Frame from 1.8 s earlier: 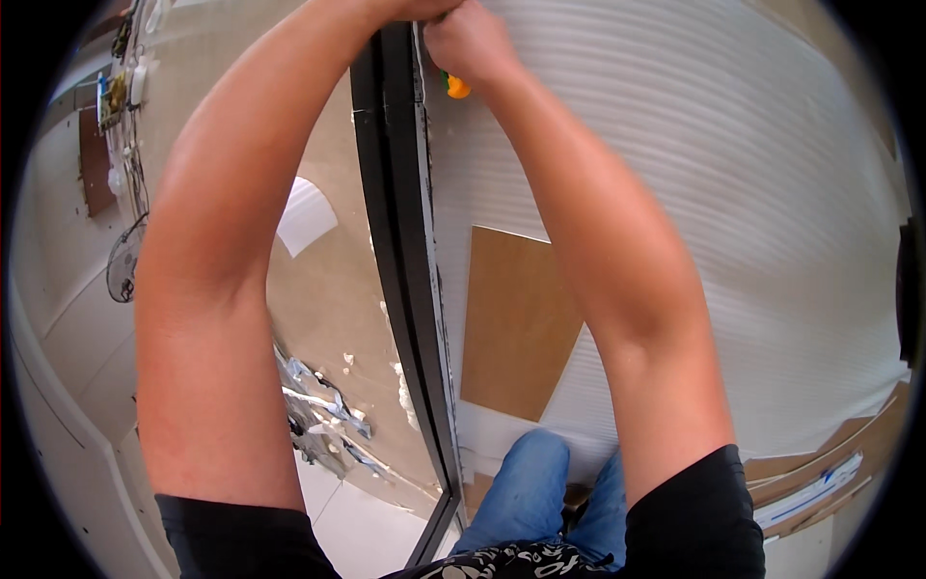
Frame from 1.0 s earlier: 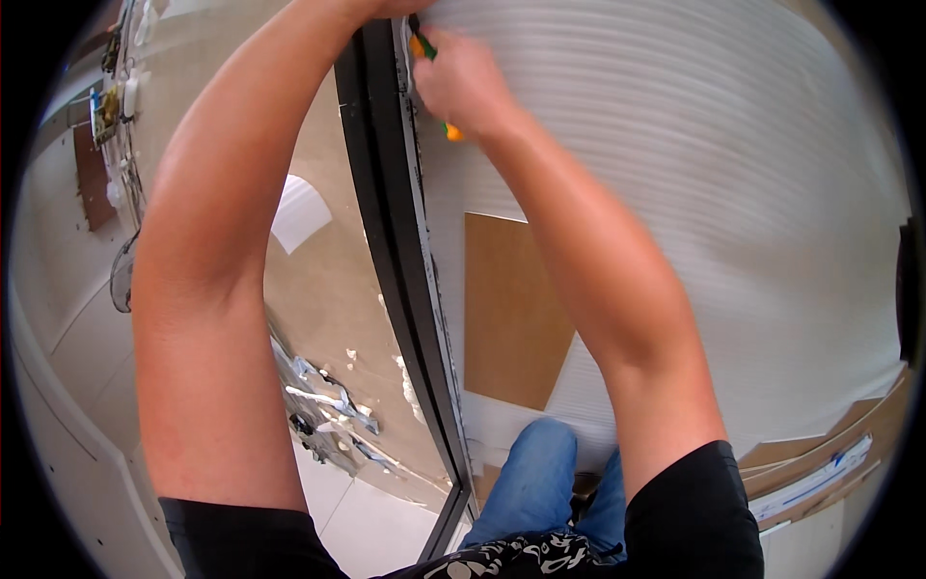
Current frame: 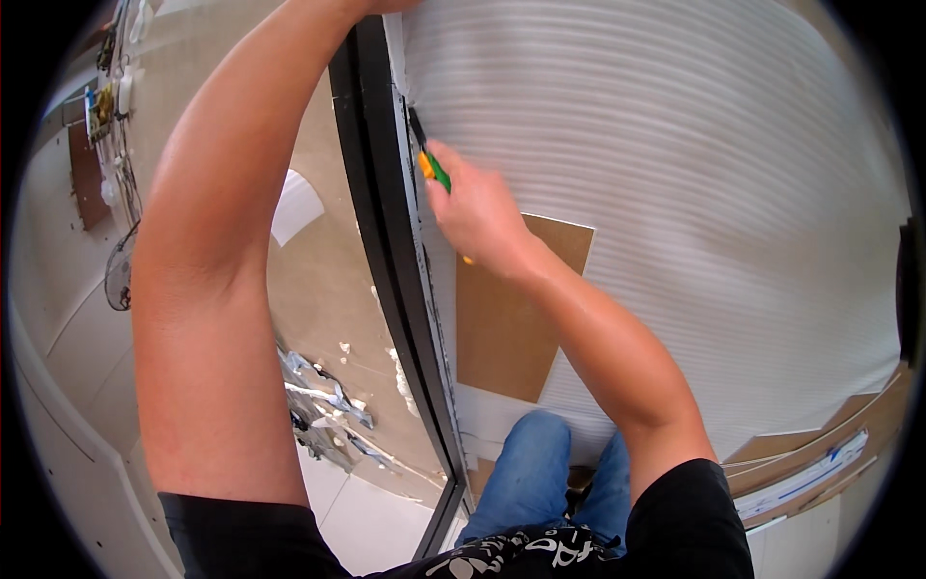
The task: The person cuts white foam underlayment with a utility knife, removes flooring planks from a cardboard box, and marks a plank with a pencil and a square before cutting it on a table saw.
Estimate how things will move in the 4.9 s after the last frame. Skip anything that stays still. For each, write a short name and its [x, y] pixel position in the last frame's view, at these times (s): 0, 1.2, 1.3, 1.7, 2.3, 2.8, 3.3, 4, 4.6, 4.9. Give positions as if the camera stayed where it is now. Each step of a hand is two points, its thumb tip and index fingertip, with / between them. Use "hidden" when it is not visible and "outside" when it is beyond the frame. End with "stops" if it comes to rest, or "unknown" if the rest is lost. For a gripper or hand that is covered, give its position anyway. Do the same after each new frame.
green utility knife: [438, 174] [520, 200] [520, 200] [520, 200] [520, 200] [520, 200] [520, 200] [530, 221] outside [567, 543]
white foam offcut strip: [395, 36] [349, 29] [347, 26] [268, 30] [218, 63] [218, 63] [218, 63] [218, 63] [218, 63] hidden
left hand: outside outside outside outside outside [437, 290]/[396, 259] [440, 284]/[401, 251] [441, 273]/[405, 241] [425, 313]/[402, 278] [459, 383]/[448, 356]
right hand: [435, 184]/[439, 149] [438, 20]/outside unknown

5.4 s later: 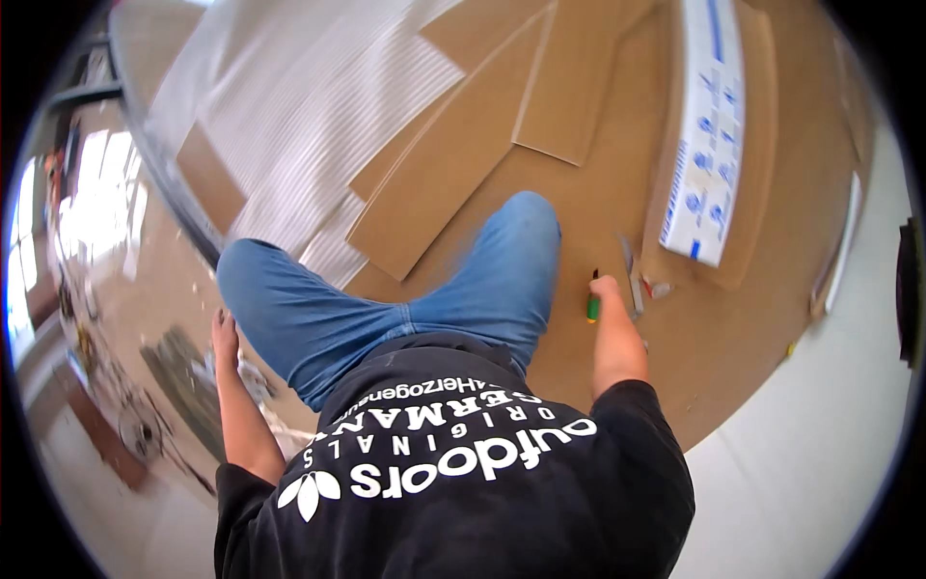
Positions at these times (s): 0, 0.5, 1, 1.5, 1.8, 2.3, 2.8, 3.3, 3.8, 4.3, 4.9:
long wood-look flooring plank: [569, 72] [553, 53] [565, 43] [554, 102] [516, 185] [552, 173] [494, 96] hidden [368, 77] [339, 169] [324, 180]
left hand: [228, 310]/[222, 306] [313, 262]/[308, 263] [331, 246]/[339, 253] [371, 243]/[368, 253] [471, 223]/[452, 216] [484, 355]/[464, 340] [301, 319]/[287, 305] [273, 245]/[258, 245] [295, 232]/[274, 229] [275, 283]/[258, 281] [281, 284]/[265, 284]
right hand: [590, 281]/[599, 282] [571, 130]/[575, 143] [588, 121]/[582, 128] [590, 170]/[576, 169] [528, 245]/[508, 248] [634, 58]/[601, 50] unknown

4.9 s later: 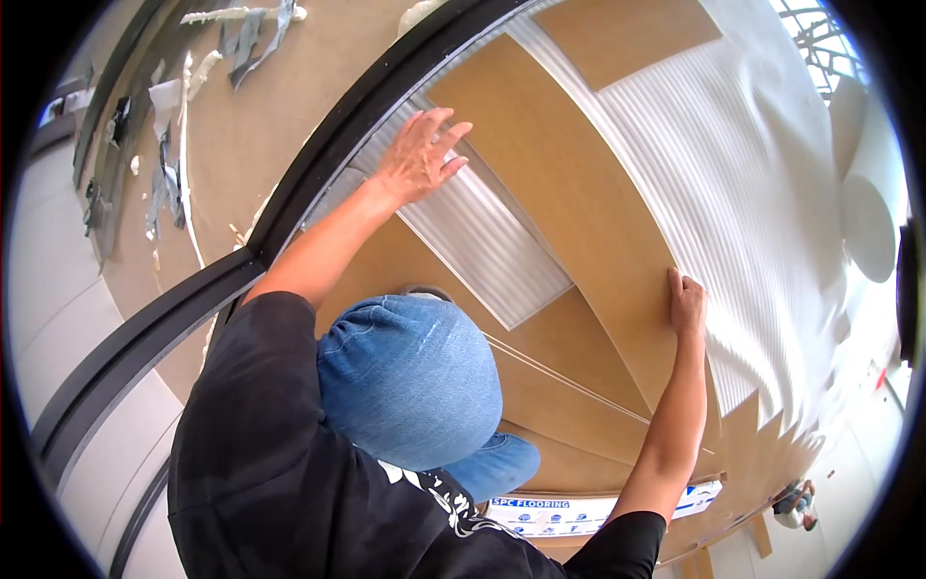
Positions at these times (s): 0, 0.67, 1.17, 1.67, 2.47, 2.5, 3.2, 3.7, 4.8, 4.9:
long wood-look flooring plank: [593, 217] [583, 205] [661, 341] stops
red pencil: hidden hidden hidden hidden [450, 475] [451, 479] [637, 478] [711, 382] stops
left hand: [463, 159]/[464, 127] [452, 160]/[459, 122] [445, 156]/[457, 124] [446, 139]/[455, 102] [687, 323]/[723, 309] [679, 348]/[715, 329] [640, 339]/[657, 328] [630, 339]/[653, 331] stops
right hand: [672, 269]/[678, 293] [660, 254]/[664, 276] [658, 280]/[662, 286] [547, 471]/[545, 469] [450, 477]/[451, 478] [445, 474]/[445, 476] [630, 459]/[632, 460] [703, 361]/[706, 359] stops

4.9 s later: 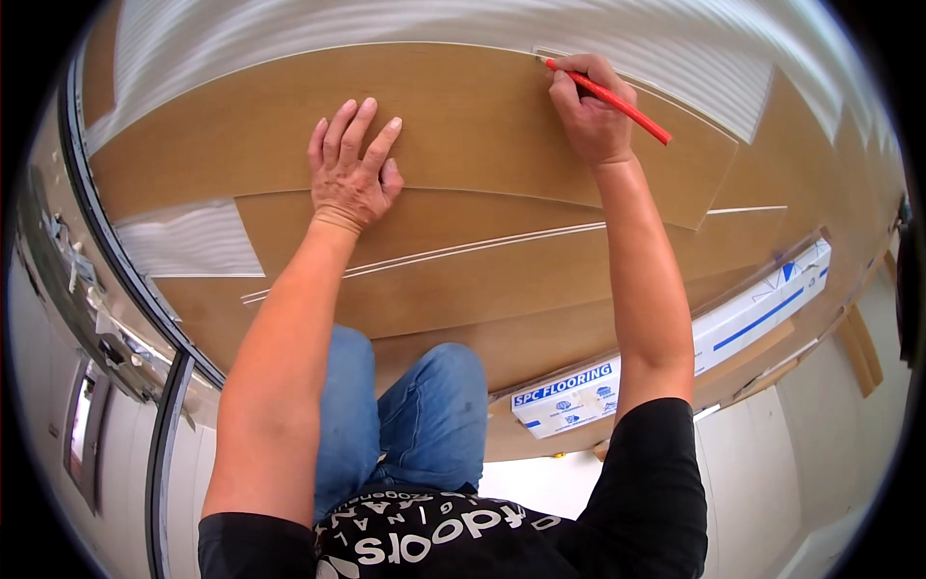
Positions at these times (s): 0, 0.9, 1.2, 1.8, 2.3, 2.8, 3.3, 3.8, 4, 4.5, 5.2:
red pencil: [606, 97] [443, 409] [457, 393] [549, 330] [572, 240] [551, 254] [550, 257] [550, 260] [551, 262] [557, 261] [564, 122]
metal try square: hidden [464, 389] [472, 382] [591, 388] [509, 173] [504, 153] [514, 148] [503, 142] [506, 140] [505, 131] [513, 127]
left hand: [385, 162]/[400, 120] [252, 217]/[261, 191] [196, 286]/[192, 260] [442, 319]/[457, 288] [424, 215]/[431, 195] [420, 206]/[418, 186] [463, 226]/[506, 169] [454, 211]/[502, 161] [457, 214]/[506, 161] stops
right hand: [560, 72]/[558, 67] [441, 407]/[449, 402] [462, 391]/[468, 387] [549, 343]/[577, 325] [567, 234]/[590, 224] [559, 245]/[570, 236] [559, 246]/[568, 240] [560, 247]/[568, 241] [560, 249]/[569, 241] [564, 227]/[586, 210] [551, 99]/[558, 84]

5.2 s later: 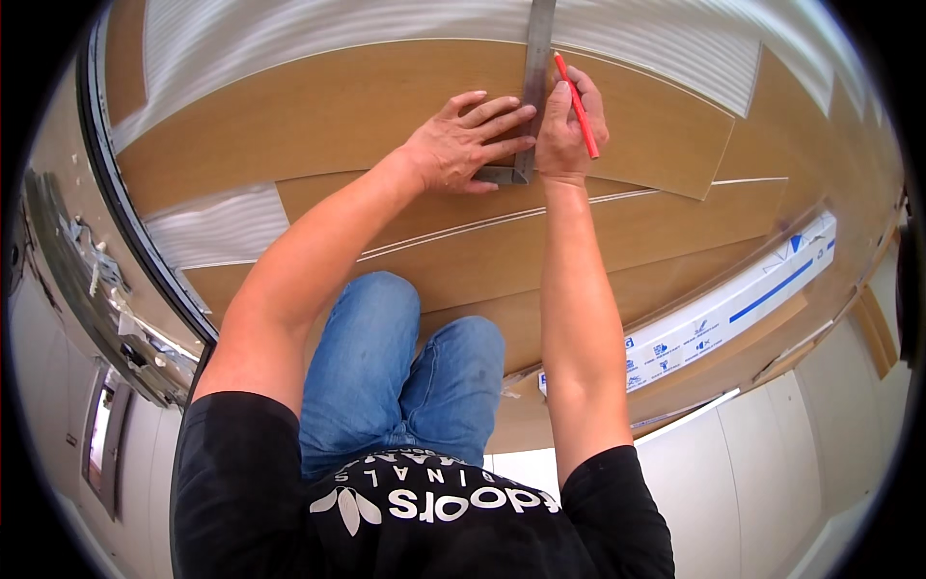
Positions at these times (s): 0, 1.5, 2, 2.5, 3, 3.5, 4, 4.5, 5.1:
long wood-look flooring plank: [427, 104] [427, 104] [427, 104] [438, 99] [467, 100] [496, 90] [609, 184] [579, 190] [560, 212]
red pencil: [576, 104] [547, 221] [537, 368] [506, 371] [525, 391] [570, 351] stops
metal try square: [532, 109] [534, 174] [543, 340] [512, 361] [513, 370] stops
left hand: [490, 185]/[529, 141] [496, 266]/[500, 257] [263, 194]/[248, 180] [284, 95]/[271, 59] [288, 109]/[276, 59] [301, 49]/[281, 56] [498, 111]/[441, 104] [533, 142]/[486, 132] [505, 227]/[504, 199]
right hand: [563, 83]/[568, 71] [527, 218]/[561, 199] [531, 368]/[546, 359] [514, 370]/[528, 361] [477, 363]/[489, 350] [480, 372]/[491, 363] [497, 369]/[504, 359] [504, 373]/[509, 364] [521, 251]/[528, 251]

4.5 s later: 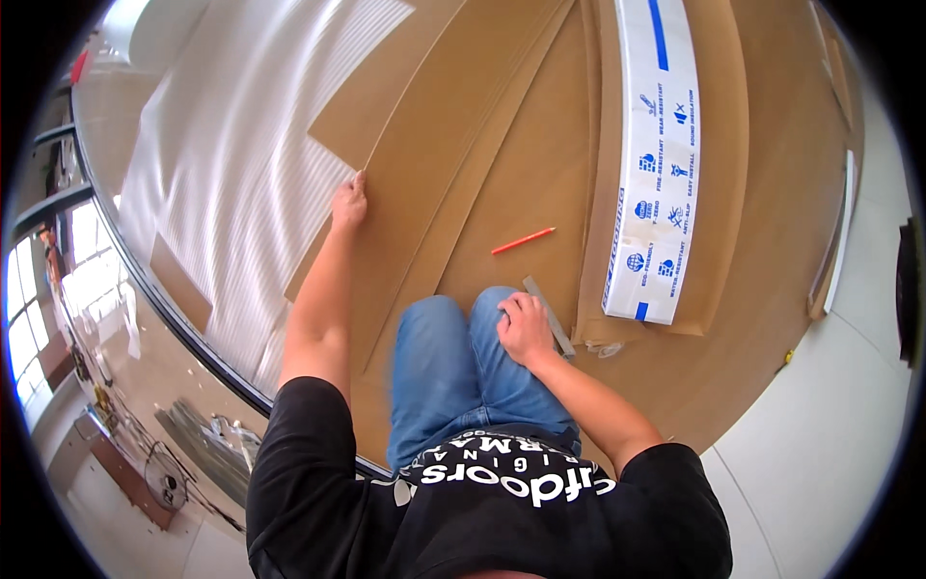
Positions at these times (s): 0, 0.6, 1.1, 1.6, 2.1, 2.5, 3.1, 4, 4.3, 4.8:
long wood-look flooring plank: [420, 159] [461, 182] [461, 167] [438, 190] [379, 352] [357, 320] [169, 488] [78, 438] [91, 432] [121, 441]
stacked pair of wood-look flooring planks: [456, 210] [456, 210] [464, 169] [408, 198] [298, 423] [270, 385] [128, 566] hidden [74, 455] [102, 449]
left hand: [361, 171]/[356, 191] [416, 223]/[397, 209] [406, 202]/[396, 209] [384, 162]/[377, 185] [239, 396]/[254, 405] [194, 346]/[229, 351] unknown
right hand: [506, 319]/[503, 308] [461, 229]/[484, 227] [473, 227]/[474, 233] [520, 148]/[492, 158] [506, 267]/[434, 250] [344, 296]/[330, 283] unknown

